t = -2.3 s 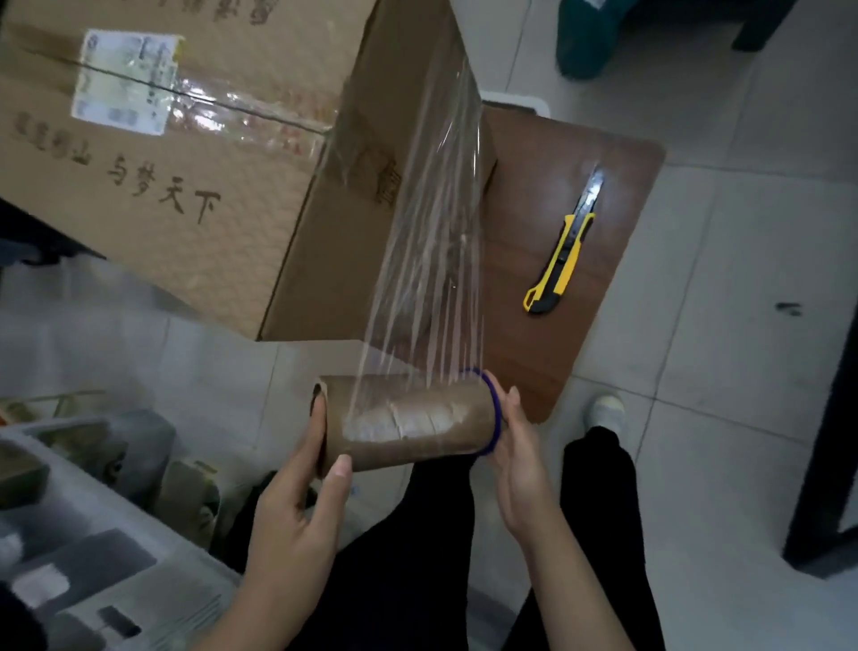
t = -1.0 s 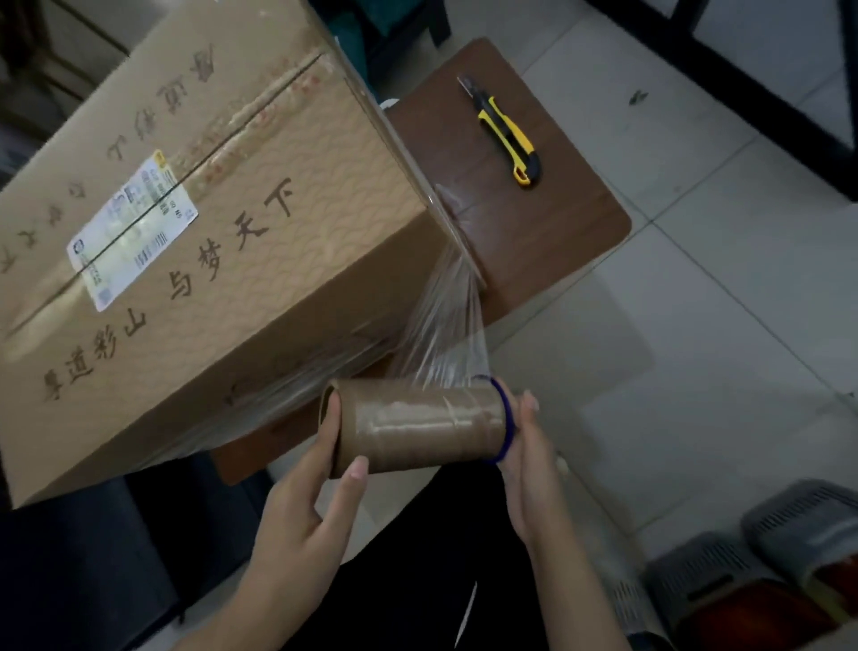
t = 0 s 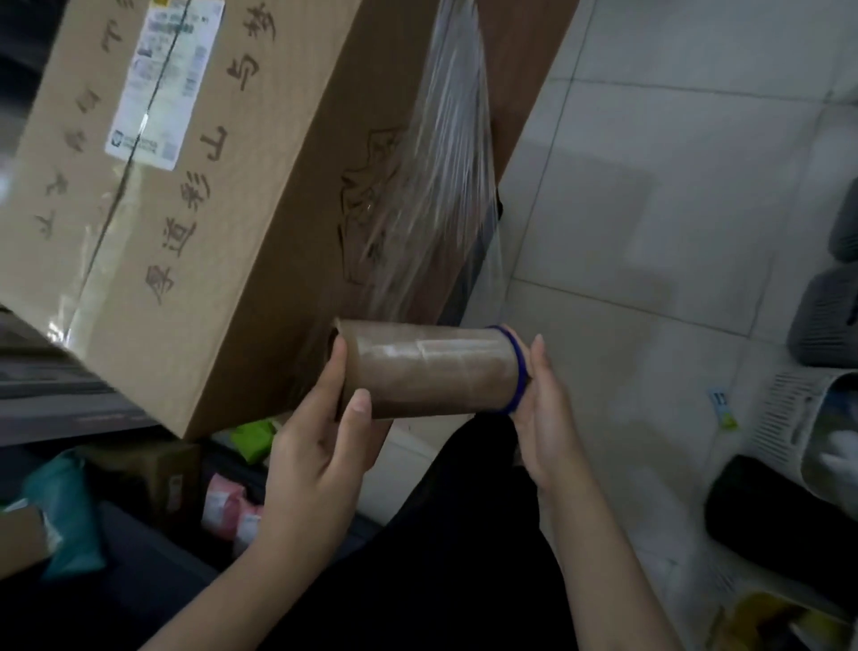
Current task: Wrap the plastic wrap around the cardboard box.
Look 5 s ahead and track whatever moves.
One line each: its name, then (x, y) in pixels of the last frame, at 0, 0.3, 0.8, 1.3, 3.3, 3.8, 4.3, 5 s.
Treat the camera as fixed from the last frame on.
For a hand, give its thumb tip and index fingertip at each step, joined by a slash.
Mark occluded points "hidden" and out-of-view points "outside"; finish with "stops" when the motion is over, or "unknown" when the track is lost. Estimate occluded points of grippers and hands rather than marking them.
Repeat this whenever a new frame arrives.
plastic wrap roll with blue rim: (428, 369) (385, 445) (310, 514) (232, 497) hidden (73, 250) (71, 186) (106, 82)
left hand: (362, 388)/(342, 333) (311, 462)/(298, 401) (216, 582)/(237, 472) (136, 531)/(156, 432) unknown
right hand: (533, 335)/(491, 333) (491, 417)/(456, 404) (434, 507)/(408, 464) (346, 481)/(316, 467) unknown

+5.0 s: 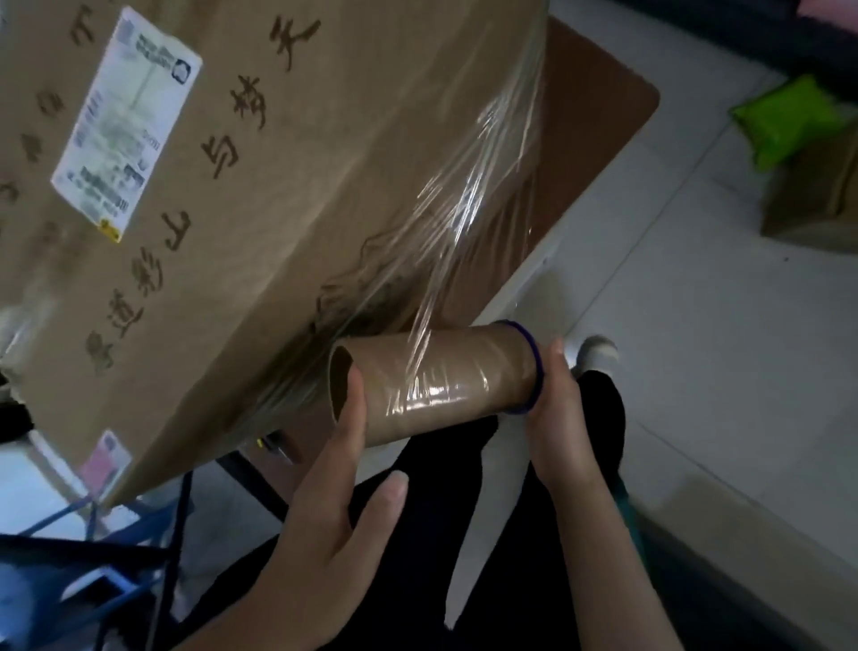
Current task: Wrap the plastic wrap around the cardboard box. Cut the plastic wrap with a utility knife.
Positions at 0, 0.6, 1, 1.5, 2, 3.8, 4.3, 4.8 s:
plastic wrap roll with blue rim: (436, 381) (324, 532) (223, 569) (182, 546) (140, 488) (136, 478) (120, 511) (116, 527)
yellow and black utility knife: (273, 444) (273, 444) (273, 444) (273, 444) (273, 444) (268, 463) (156, 613) (190, 579)
left hand: (409, 478)/(361, 359) outside/(237, 532) outside/(125, 577) outside/(73, 550) (20, 545)/(60, 472) (81, 487)/(117, 465) (75, 517)/(113, 497) (79, 537)/(112, 518)
right hand: (546, 334)/(495, 339) (454, 487)/(417, 465) (353, 526)/(325, 502) (306, 533)/(299, 491) (250, 509)/(233, 485) (268, 445)/(270, 457) (165, 607)/(171, 599) (203, 590)/(205, 561)

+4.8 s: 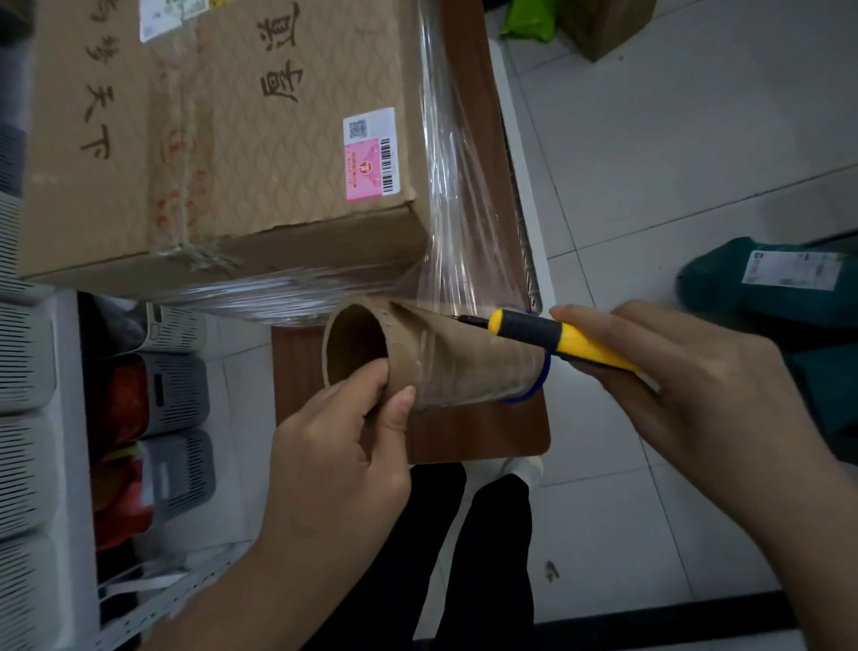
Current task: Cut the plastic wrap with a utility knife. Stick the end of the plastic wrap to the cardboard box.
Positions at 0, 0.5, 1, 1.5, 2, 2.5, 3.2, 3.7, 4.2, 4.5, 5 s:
plastic wrap roll with blue rim: (434, 354) (439, 353) (454, 359) (439, 349) (443, 350) (444, 350) (420, 347) (421, 347) (417, 345) (414, 344) (403, 335)
yellow and black utility knife: (563, 341) (579, 336) (576, 318) (582, 310) (604, 311) (558, 301) (615, 345) (615, 329) (542, 368) (481, 400) (481, 400)
left hand: (409, 386)/(418, 379) (409, 387)/(418, 373) (401, 388)/(421, 366) (377, 369)/(395, 347) (374, 376)/(407, 357) (380, 377)/(399, 355) (373, 379)/(384, 364) (364, 375)/(381, 353) (361, 375)/(376, 346) (361, 376)/(374, 352) (363, 375)/(375, 322)
right hand: (587, 362)/(555, 304) (607, 349)/(576, 315) (567, 347)/(552, 297) (600, 333)/(569, 305) (615, 334)/(597, 299) (578, 327)/(548, 284) (625, 367)/(606, 341) (614, 361)/(619, 335) (453, 400)/(484, 371) (550, 285)/(524, 297) (459, 302)/(468, 296)

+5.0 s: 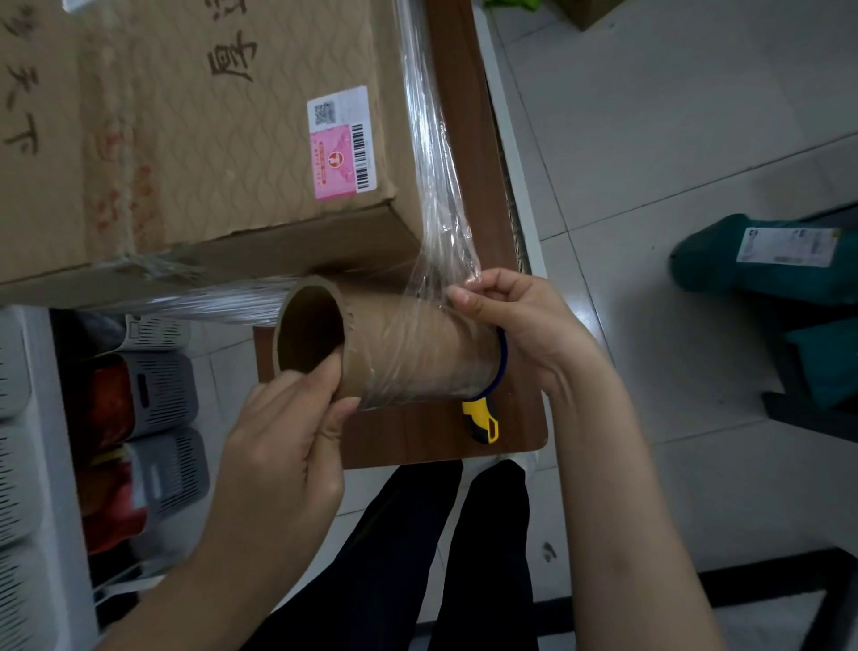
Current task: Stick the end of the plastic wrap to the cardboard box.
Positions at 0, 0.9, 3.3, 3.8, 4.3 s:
plastic wrap roll with blue rim: (390, 345) (402, 352) hidden hidden (368, 444)
left hand: (348, 393)/(359, 332) (360, 425)/(376, 303) unknown
right hand: (451, 302)/(460, 295) (458, 286)/(461, 293) (436, 296)/(471, 226) unknown

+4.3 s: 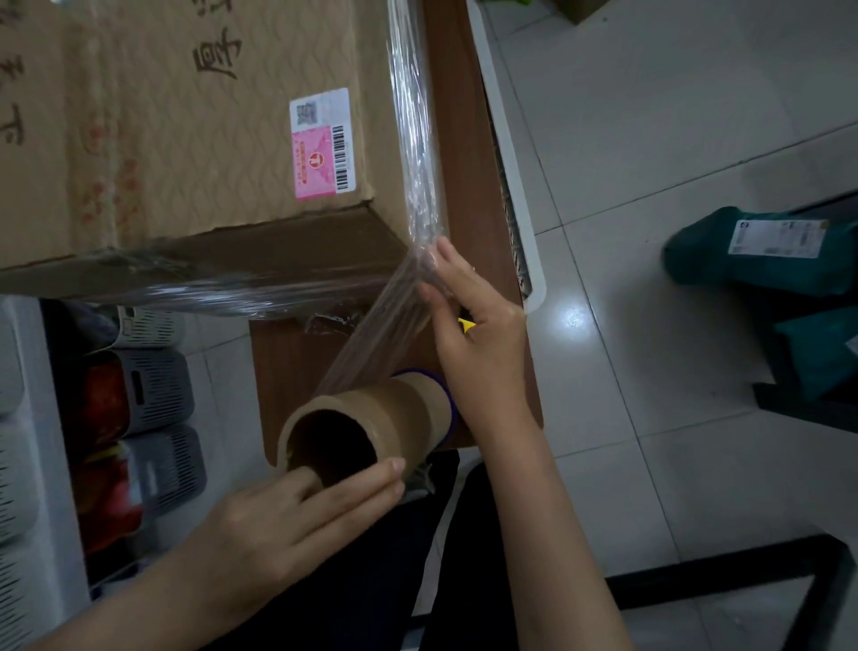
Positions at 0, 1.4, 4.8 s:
plastic wrap roll with blue rim: (366, 430) (246, 446) (253, 424)
left hand: (338, 478)/(401, 464) (234, 479)/(267, 428) (247, 471)/(269, 402)
right hand: (427, 289)/(433, 247) (389, 337)/(434, 259) (181, 565)/(256, 494)

